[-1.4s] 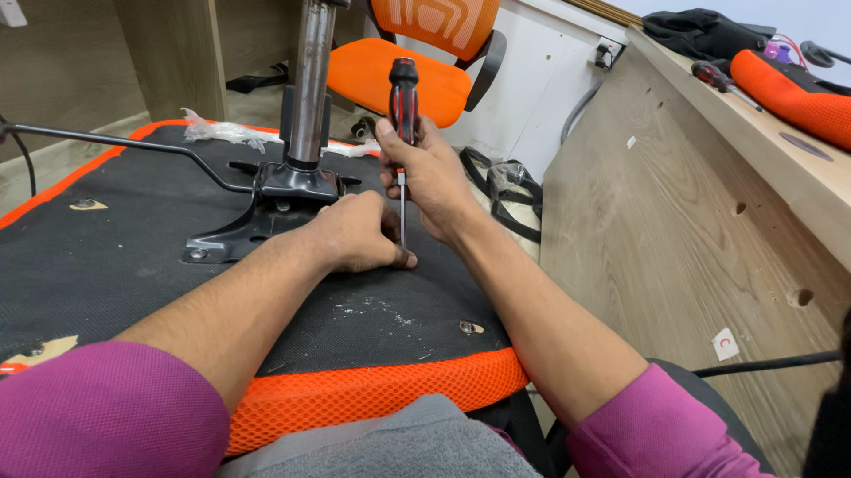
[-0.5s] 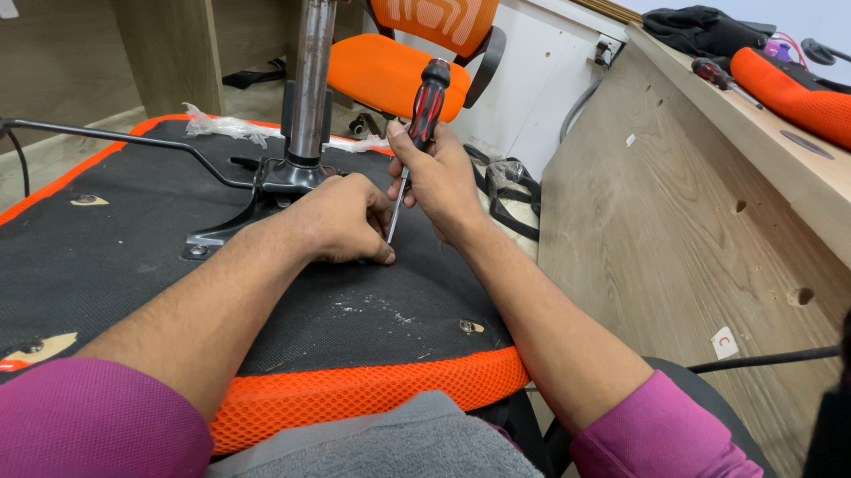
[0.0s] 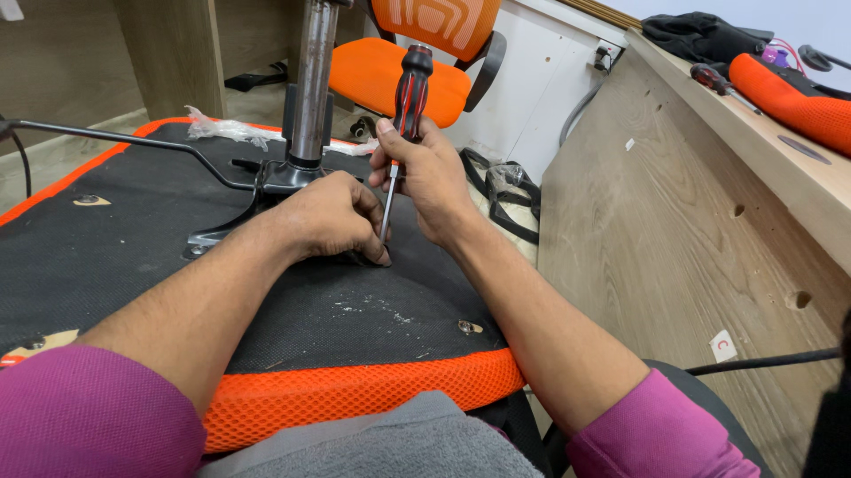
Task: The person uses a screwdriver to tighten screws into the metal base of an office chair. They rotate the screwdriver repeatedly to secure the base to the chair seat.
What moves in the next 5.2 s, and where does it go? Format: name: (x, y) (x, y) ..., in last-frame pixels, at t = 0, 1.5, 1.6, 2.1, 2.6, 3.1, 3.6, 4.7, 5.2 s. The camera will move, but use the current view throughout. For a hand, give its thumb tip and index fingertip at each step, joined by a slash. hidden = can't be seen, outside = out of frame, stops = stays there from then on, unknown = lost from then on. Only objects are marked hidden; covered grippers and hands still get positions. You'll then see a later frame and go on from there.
black and red screwdriver: (404, 130) (403, 132) (395, 129) (366, 130) (390, 128) (400, 130) (418, 136) (405, 132) (399, 134)
right hand: (385, 122)/(384, 136) (372, 56)/(393, 98) (361, 59)/(383, 103) (313, 80)/(348, 119) (355, 66)/(382, 115) (377, 65)/(399, 123) (394, 76)/(416, 77) (375, 39)/(391, 80) (369, 76)/(403, 100)

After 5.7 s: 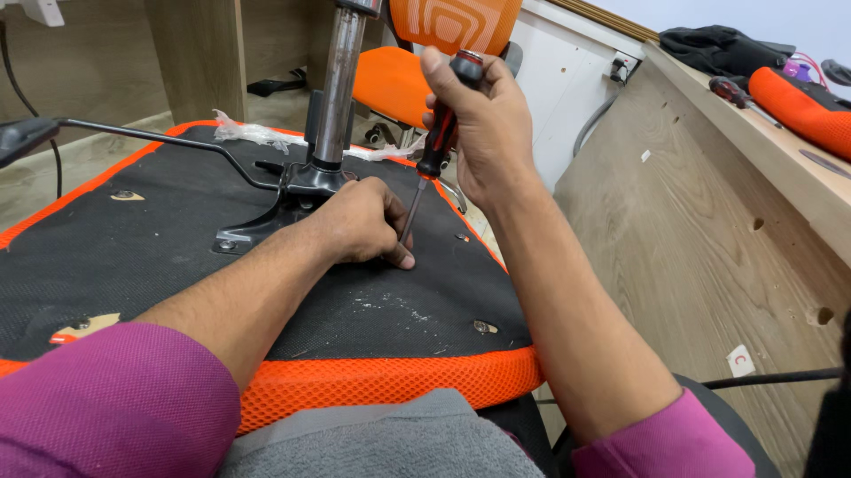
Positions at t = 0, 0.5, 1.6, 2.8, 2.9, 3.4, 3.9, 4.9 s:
black and red screwdriver: (440, 138) (406, 133) (426, 130) (421, 126) (423, 127) (442, 132) (440, 135) (426, 128)
left hand: (408, 268)/(400, 251) (407, 270)/(400, 248) (399, 264)/(392, 244) (399, 262)/(392, 235) (398, 263)/(397, 236) (401, 262)/(390, 235) (398, 261)/(395, 237) (402, 262)/(393, 228)
right hand: (434, 59)/(448, 67) (402, 82)/(388, 83) (408, 165)/(404, 154) (403, 155)/(405, 134) (416, 157)/(409, 132) (418, 142)/(417, 133) (427, 139)/(431, 120) (402, 147)/(408, 130)

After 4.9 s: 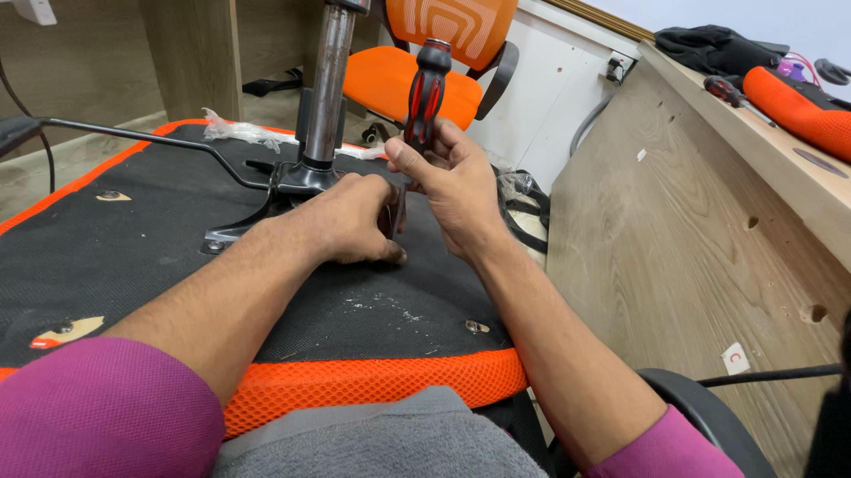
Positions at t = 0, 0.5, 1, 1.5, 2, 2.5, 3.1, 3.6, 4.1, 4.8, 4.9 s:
black and red screwdriver: (419, 127) (445, 132) (447, 136) (449, 139) (435, 136) (432, 133) (412, 124) (422, 126) stops
left hand: (396, 262)/(387, 228) (392, 263)/(391, 241) (391, 265)/(389, 253) (380, 258)/(390, 250) (395, 264)/(382, 237) (395, 264)/(394, 242) (391, 260)/(384, 238) (393, 260)/(394, 236) stops
right hand: (394, 147)/(401, 129) (428, 132)/(425, 131) (430, 134)/(429, 137) (428, 137)/(433, 139) (417, 138)/(423, 132) (411, 137)/(412, 131) (397, 149)/(402, 119) (408, 149)/(406, 121) (408, 151)/(412, 114) (420, 158)/(411, 121) (416, 152)/(411, 121)

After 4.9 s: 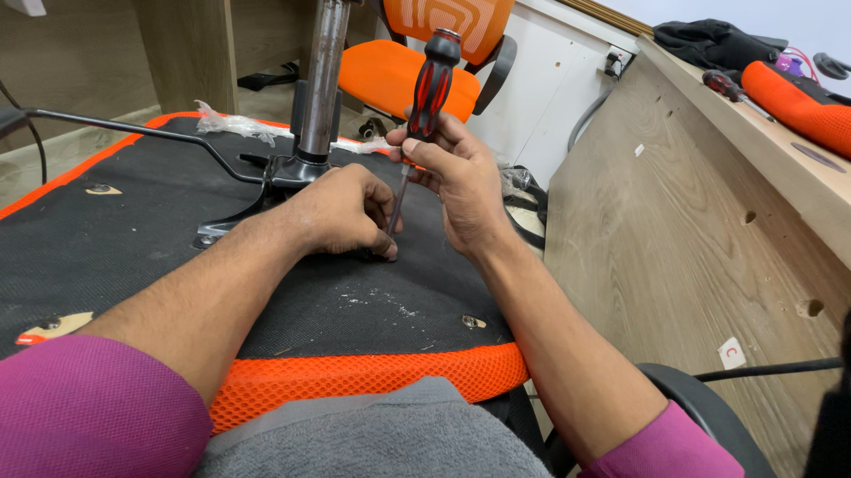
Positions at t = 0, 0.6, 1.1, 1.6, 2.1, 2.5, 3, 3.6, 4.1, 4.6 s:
black and red screwdriver: (422, 123) (409, 122) (403, 119) (414, 123) (412, 121) (414, 123) (417, 123) (425, 127) (429, 129) (403, 118)
right hand: (413, 146)/(408, 115) (399, 143)/(395, 120) (390, 140)/(387, 127) (393, 143)/(397, 133) (398, 145)/(398, 116) (395, 144)/(399, 116) (395, 140)/(397, 121) (404, 141)/(409, 122) (404, 140)/(405, 115) (385, 159)/(387, 127)

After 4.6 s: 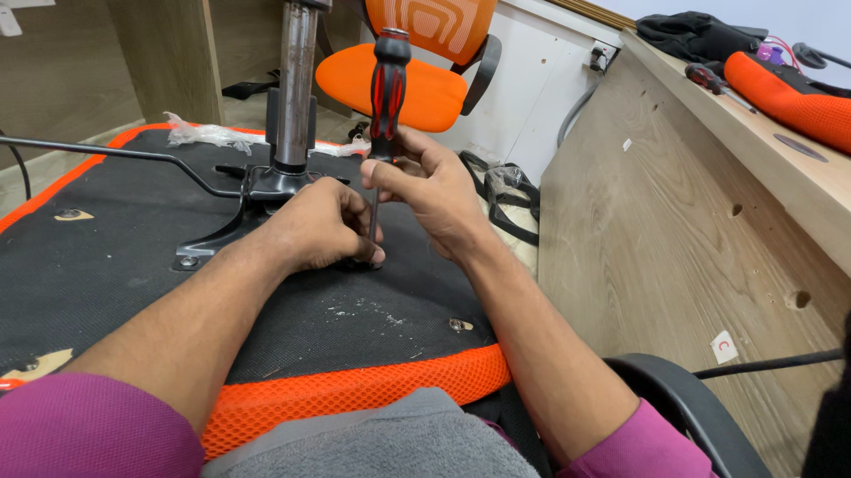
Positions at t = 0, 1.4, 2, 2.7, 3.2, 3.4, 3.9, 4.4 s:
black and red screwdriver: (383, 125) (412, 136) (407, 132) (389, 125) (394, 127) (394, 129) (394, 128) (405, 128)
left hand: (376, 263)/(366, 249) (380, 262)/(371, 243) (380, 260)/(364, 246) (381, 254)/(379, 234) (387, 252)/(373, 237) (385, 251)/(370, 241) (382, 251)/(374, 239) (385, 248)/(383, 235)
right hand: (366, 168)/(368, 135) (371, 155)/(374, 146) (372, 155)/(380, 133) (378, 150)/(374, 128) (379, 152)/(373, 138) (369, 161)/(370, 143) (373, 174)/(368, 150) (380, 172)/(374, 151)

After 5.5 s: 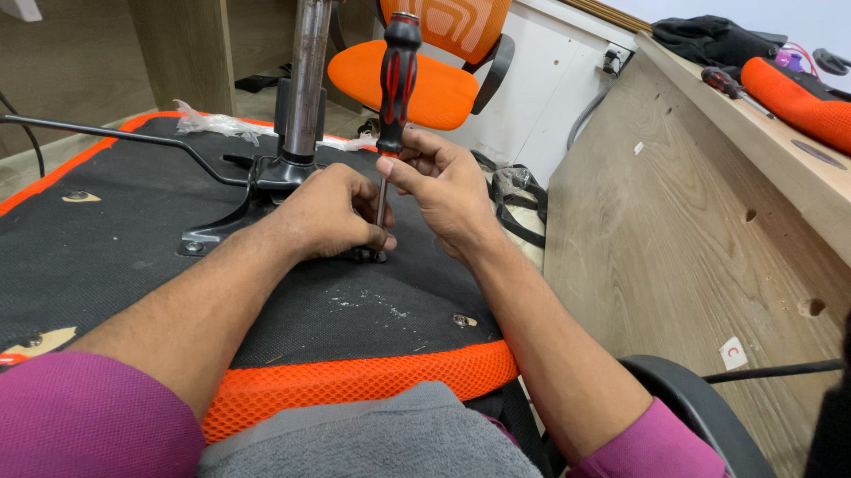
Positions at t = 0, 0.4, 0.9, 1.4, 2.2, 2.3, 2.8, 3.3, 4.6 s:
black and red screwdriver: (392, 117) (417, 119) (410, 120) (410, 117) (404, 117) (401, 116) (406, 117) (402, 115) (410, 117)
right hand: (380, 164)/(386, 135) (382, 138)/(393, 150) (392, 136)/(387, 128) (402, 142)/(387, 127) (372, 168)/(379, 141) (373, 169)/(376, 150) (375, 167)/(382, 141) (374, 167)/(379, 144) (381, 163)/(386, 142)

